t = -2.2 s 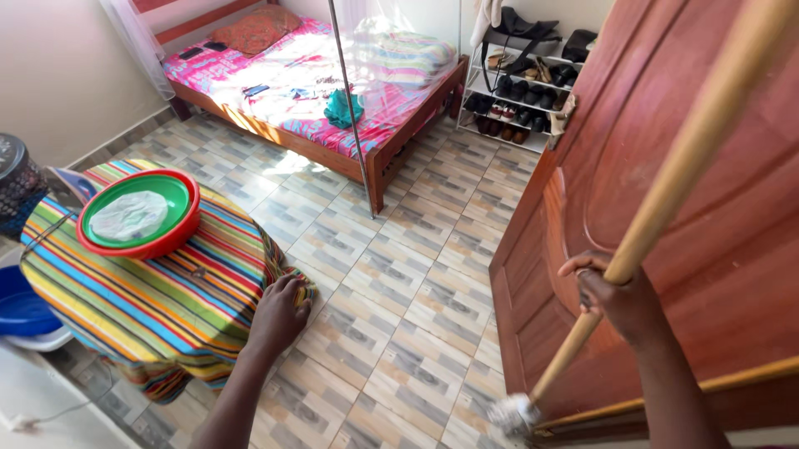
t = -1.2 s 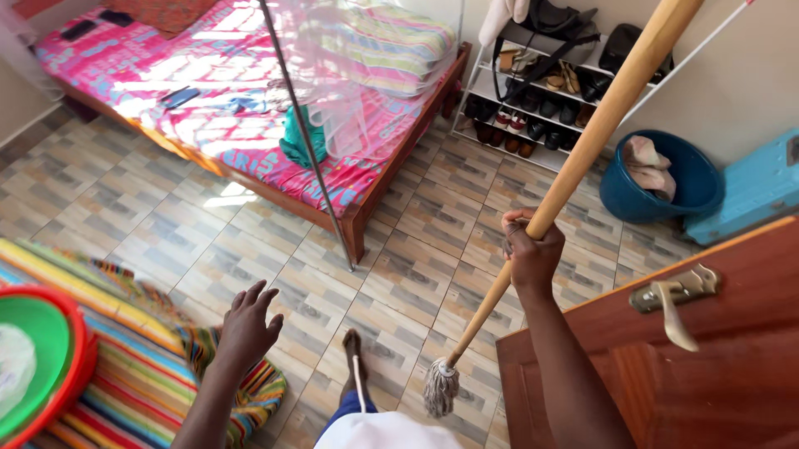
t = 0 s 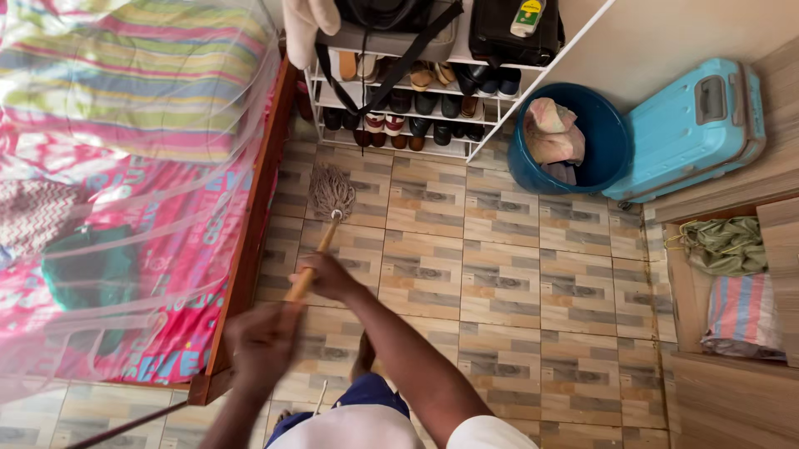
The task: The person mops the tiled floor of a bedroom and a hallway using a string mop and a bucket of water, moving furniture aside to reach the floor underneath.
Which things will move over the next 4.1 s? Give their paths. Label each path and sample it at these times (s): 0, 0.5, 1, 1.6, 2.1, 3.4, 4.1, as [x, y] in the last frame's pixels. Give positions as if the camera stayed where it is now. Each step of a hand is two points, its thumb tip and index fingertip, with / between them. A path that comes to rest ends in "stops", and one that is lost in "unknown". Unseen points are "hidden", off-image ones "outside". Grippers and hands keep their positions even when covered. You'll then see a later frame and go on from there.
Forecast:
string mop with wooden handle: [320, 249] [370, 225] [496, 245] [441, 230] [305, 170] [521, 221] [620, 302]
left hand: [297, 302]/[292, 320] [275, 219]/[279, 250] [446, 224]/[443, 243] [473, 280]/[453, 287] [374, 231]/[348, 245] [481, 199]/[484, 206] [587, 287]/[590, 287]
right hand: [289, 282]/[304, 280] [336, 239]/[339, 244] [457, 245]/[467, 249] [421, 247]/[433, 237] [300, 208]/[309, 200] [473, 230]/[477, 223] [545, 289]/[556, 301]

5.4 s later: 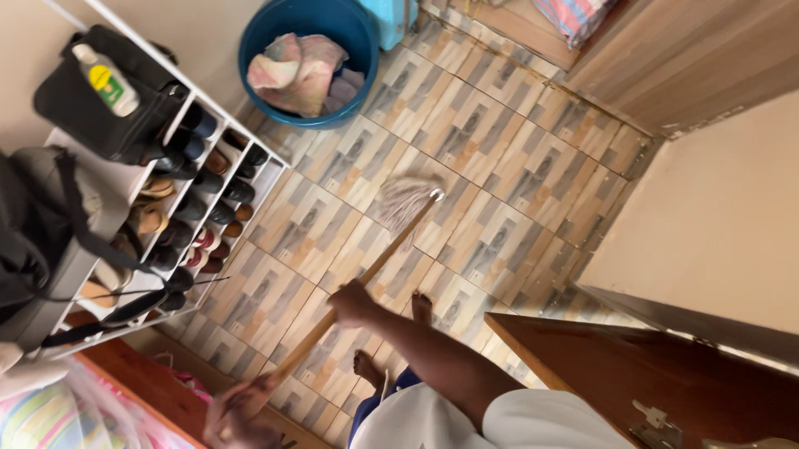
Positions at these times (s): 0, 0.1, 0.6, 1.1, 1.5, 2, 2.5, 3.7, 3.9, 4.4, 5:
string mop with wooden handle: [356, 287] [400, 260] [550, 247] [467, 330] outside outside [398, 368] [454, 338] [531, 301] [531, 399] outside
reddish-brown wooden door: [649, 380] [649, 380] [649, 380] [649, 380] [722, 438] outside stops
left hand: [244, 403]/[247, 383] [297, 350]/[303, 336] [486, 273]/[505, 272] [426, 397]/[438, 409] [337, 404]/[351, 421] [386, 444]/outside outside outside/[393, 435] [469, 382]/[481, 371] outside outside
right hand: [343, 318]/[331, 308] [378, 290]/[369, 279] [502, 253]/[514, 256] [425, 330]/[439, 309] [554, 385]/[568, 382] [413, 392]/[450, 351] [363, 340]/[373, 341] [433, 345]/[422, 339] [493, 306]/[494, 306] [477, 392]/[494, 393] outside/[350, 446]

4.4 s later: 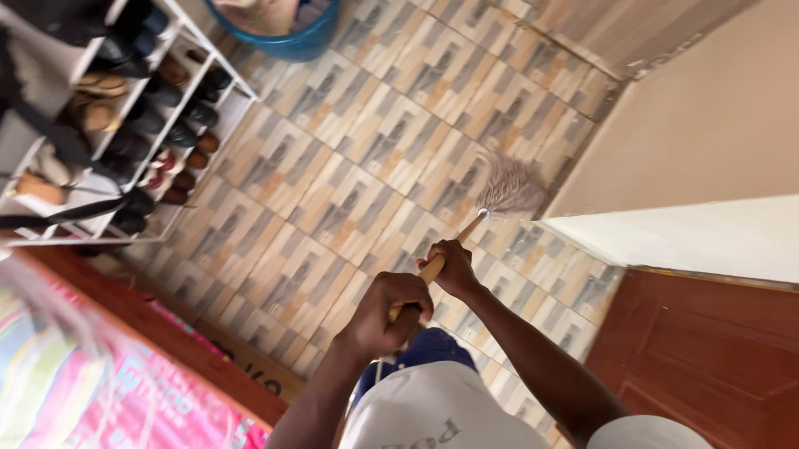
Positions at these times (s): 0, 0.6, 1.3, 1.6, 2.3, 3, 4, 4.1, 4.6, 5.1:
string mop with wooden handle: [459, 238] [281, 312] [283, 414] [378, 339] [508, 333] outside outside [546, 444] outside outside
left hand: [406, 316]/[420, 318] [328, 438]/[318, 444] outside outside outside/[508, 445] outside outside outside outside outside
right hand: [418, 263]/[434, 263] [289, 326]/[293, 317] [293, 446]/[295, 429] [378, 364]/[377, 357] [477, 337]/[491, 332] outside outside [525, 432]/[524, 426] [544, 447]/[555, 439] outside

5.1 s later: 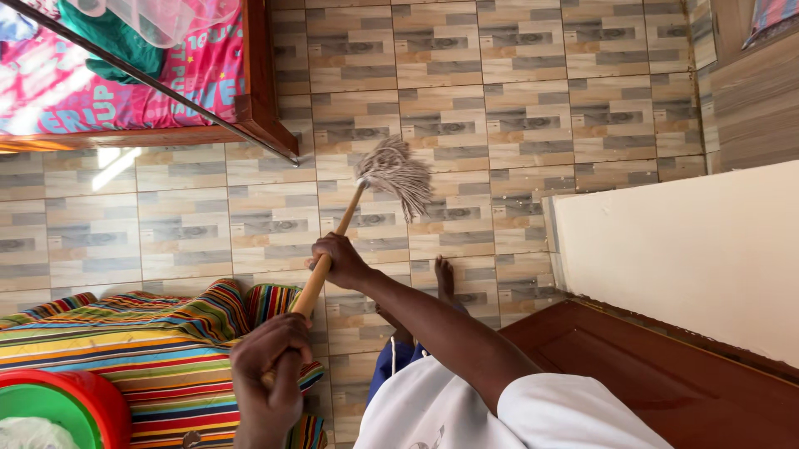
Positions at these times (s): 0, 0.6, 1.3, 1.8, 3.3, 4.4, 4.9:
string mop with wooden handle: [337, 238] [372, 315] [482, 240] [563, 278] [332, 318] [436, 304] [523, 345]
left hand: [293, 352]/[297, 357] [314, 410]/[332, 406] [422, 334]/[434, 336] [530, 312]/[544, 322] outside [324, 389]/[337, 391] [472, 371]/[484, 384]
right hand: [307, 267]/[322, 265] [354, 342]/[354, 333] [437, 259]/[442, 257] [498, 265]/[509, 274] [297, 314]/[311, 315] [396, 307]/[403, 308] [489, 316]/[495, 328]

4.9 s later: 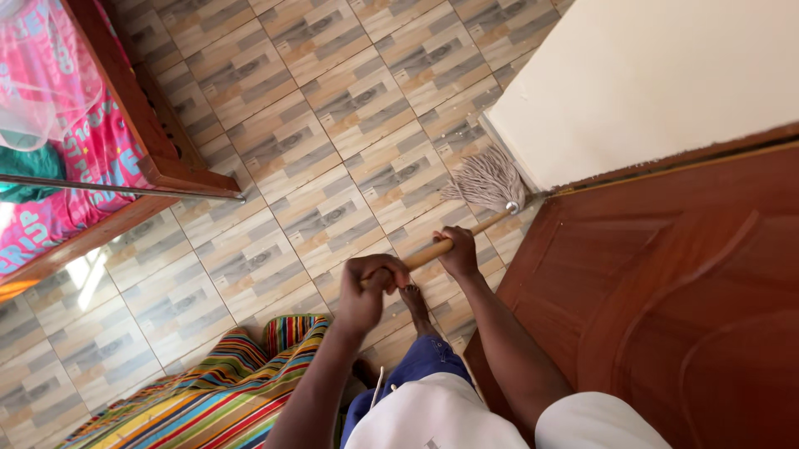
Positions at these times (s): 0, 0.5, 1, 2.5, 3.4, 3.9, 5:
string mop with wooden handle: [456, 239] [370, 350] [272, 389] outside [240, 401] [139, 375] outside
reddish-brown wooden door: [655, 299] [655, 299] [655, 299] [502, 203] [418, 168] stops
left hand: [386, 277]/[402, 283] outside [147, 436]/outside outside [249, 441]/[261, 437] outside/[146, 440] outside
right hand: [435, 233]/[445, 242] [357, 319]/[364, 330] [307, 387]/[313, 350] [371, 307]/[405, 308] [275, 369]/[268, 357] [191, 339]/[182, 343] [22, 439]/[29, 425]

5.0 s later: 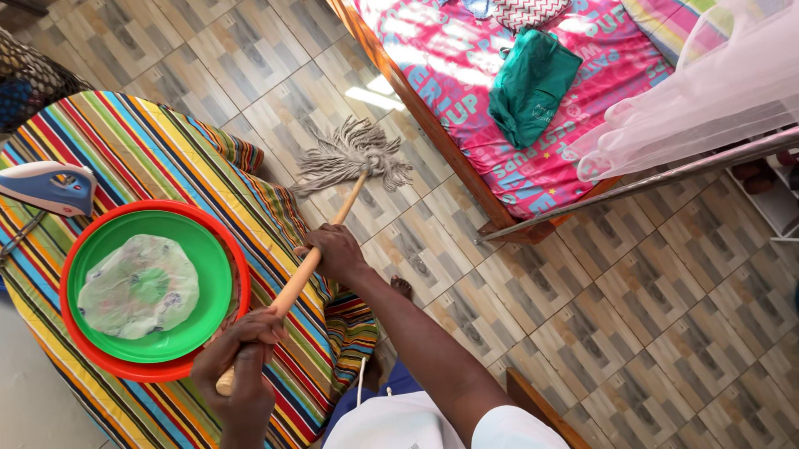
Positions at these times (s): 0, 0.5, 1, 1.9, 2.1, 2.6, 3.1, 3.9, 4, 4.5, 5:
string mop with wooden handle: [327, 237] [424, 254] [437, 243] outside outside outside outside outside outside outside outside
left hand: [257, 341]/[271, 337] [360, 314]/[373, 314] [400, 302]/[400, 303] [224, 7]/[211, 1] outside outside outside outside outside outside outside
right hand: [299, 251]/[312, 250] [400, 244]/[409, 248] [408, 235]/[421, 245] [283, 34]/[293, 32] [254, 3]/outside outside outside outside outside outside outside

